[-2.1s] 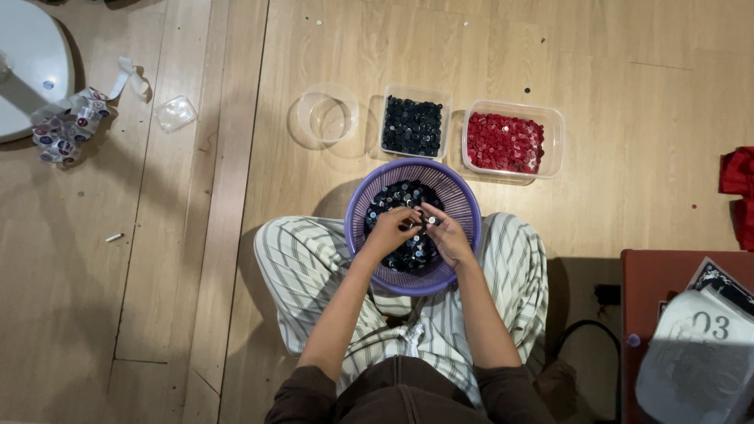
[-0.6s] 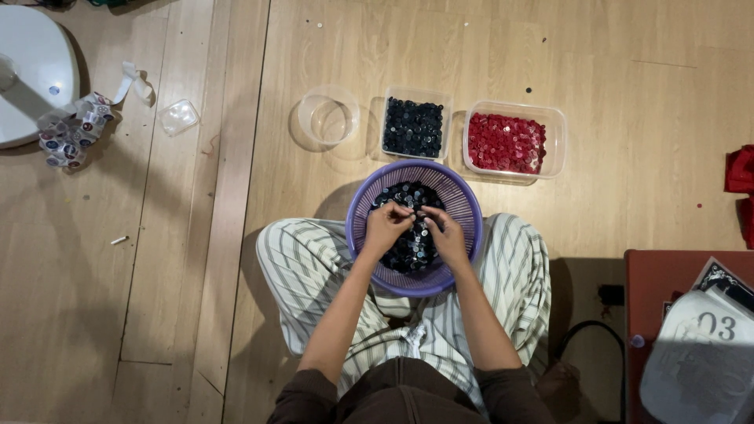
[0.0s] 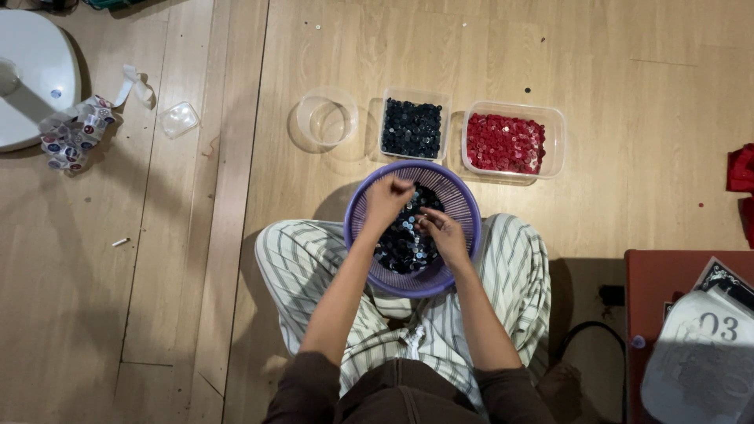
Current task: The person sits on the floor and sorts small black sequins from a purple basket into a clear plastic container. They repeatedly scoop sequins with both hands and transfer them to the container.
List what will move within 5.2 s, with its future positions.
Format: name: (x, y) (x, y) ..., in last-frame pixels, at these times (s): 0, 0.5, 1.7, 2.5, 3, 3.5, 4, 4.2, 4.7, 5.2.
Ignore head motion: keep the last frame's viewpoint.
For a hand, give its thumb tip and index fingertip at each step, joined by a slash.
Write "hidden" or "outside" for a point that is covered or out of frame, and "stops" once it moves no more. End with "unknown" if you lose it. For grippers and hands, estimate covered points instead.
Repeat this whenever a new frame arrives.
handful of black sequins: (412, 186) hidden (402, 258) (405, 234) (419, 228) (423, 231) (421, 228) (418, 221) (408, 224) (407, 223)
left hand: (416, 194)/(410, 189) (413, 154)/(402, 140) (396, 265)/(397, 239) (391, 203)/(390, 215) (412, 228)/(407, 208) (418, 235)/(420, 224) (413, 230)/(414, 221) (409, 225)/(409, 217) (403, 225)/(408, 215) (402, 224)/(407, 214)
right hand: (423, 221)/(421, 206) (427, 222)/(419, 208) (409, 265)/(400, 242) (422, 227)/(419, 221) (437, 214)/(424, 212) (432, 218)/(419, 218) (423, 217)/(414, 211) (416, 225)/(412, 214) (405, 231)/(410, 224) (406, 229)/(410, 224)

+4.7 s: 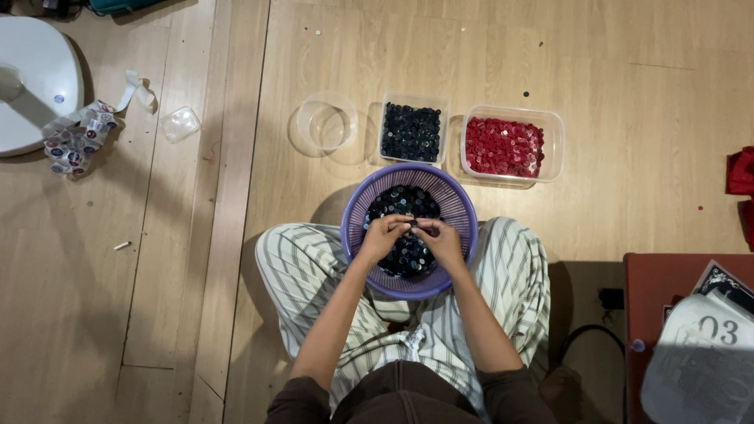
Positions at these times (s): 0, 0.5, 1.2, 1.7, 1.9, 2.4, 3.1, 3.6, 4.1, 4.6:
handful of black sequins: (413, 224) (413, 223) (413, 222) (402, 222) (408, 208) hidden hidden (423, 284) (410, 275) (412, 244)
left hand: (409, 225)/(413, 215) (408, 224)/(412, 215) (408, 222)/(411, 213) (401, 218)/(406, 211) (410, 203)/(414, 197) (411, 191)/(416, 186) (433, 284)/(423, 277) (435, 301)/(422, 295) (409, 260)/(417, 264) (395, 215)/(400, 209)
right hand: (410, 231)/(416, 224) (412, 229)/(415, 225) (417, 223)/(419, 223) (419, 225)/(423, 225) (411, 244)/(415, 241) (421, 253)/(419, 250) (412, 210)/(412, 198) (408, 268)/(401, 266) (406, 286)/(399, 265) (410, 242)/(405, 227)

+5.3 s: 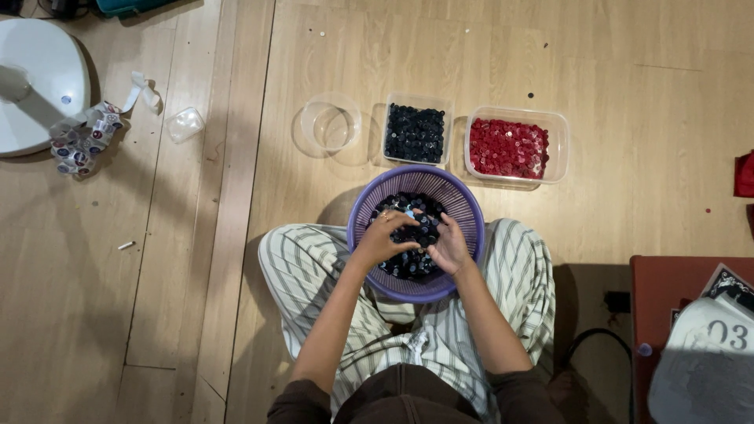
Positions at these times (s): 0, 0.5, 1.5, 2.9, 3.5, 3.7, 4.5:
handful of black sequins: (424, 233) (427, 238) (416, 224) (419, 227) (417, 214) (415, 222) (408, 248)
left hand: (420, 248)/(419, 225) (426, 252)/(435, 231) (405, 220)/(401, 213) (426, 157)/(417, 143) (404, 210)/(409, 204) (396, 237)/(399, 218) (405, 253)/(405, 238)
right hand: (440, 210)/(417, 210) (435, 210)/(412, 214) (432, 218)/(418, 206) (421, 218)/(417, 217) (438, 213)/(433, 214) (431, 219)/(427, 214) (408, 265)/(413, 251)

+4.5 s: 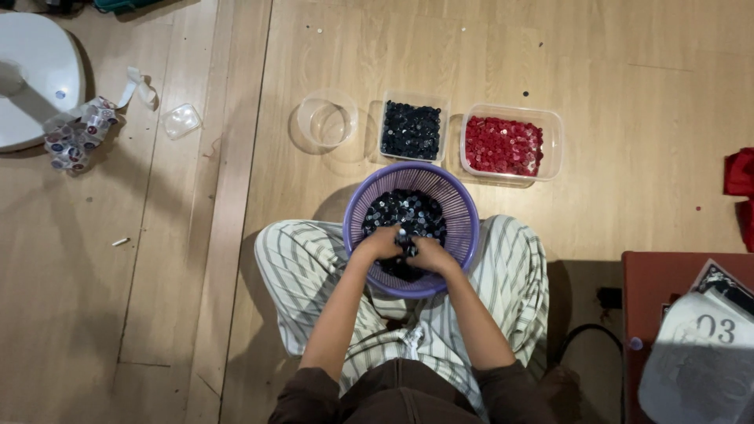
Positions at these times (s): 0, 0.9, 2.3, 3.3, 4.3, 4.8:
handful of black sequins: (405, 244) (421, 223) (419, 227) (423, 228) (413, 230) hidden
left hand: (402, 249)/(402, 234) (401, 204)/(410, 201) (413, 216)/(416, 208) (415, 222)/(418, 216) (421, 164)/(419, 158) (411, 210)/(411, 203)
right hand: (405, 261)/(409, 246) (439, 212)/(417, 204) (421, 225)/(421, 206) (428, 232)/(419, 201) (403, 231)/(400, 223) (425, 227)/(427, 221)

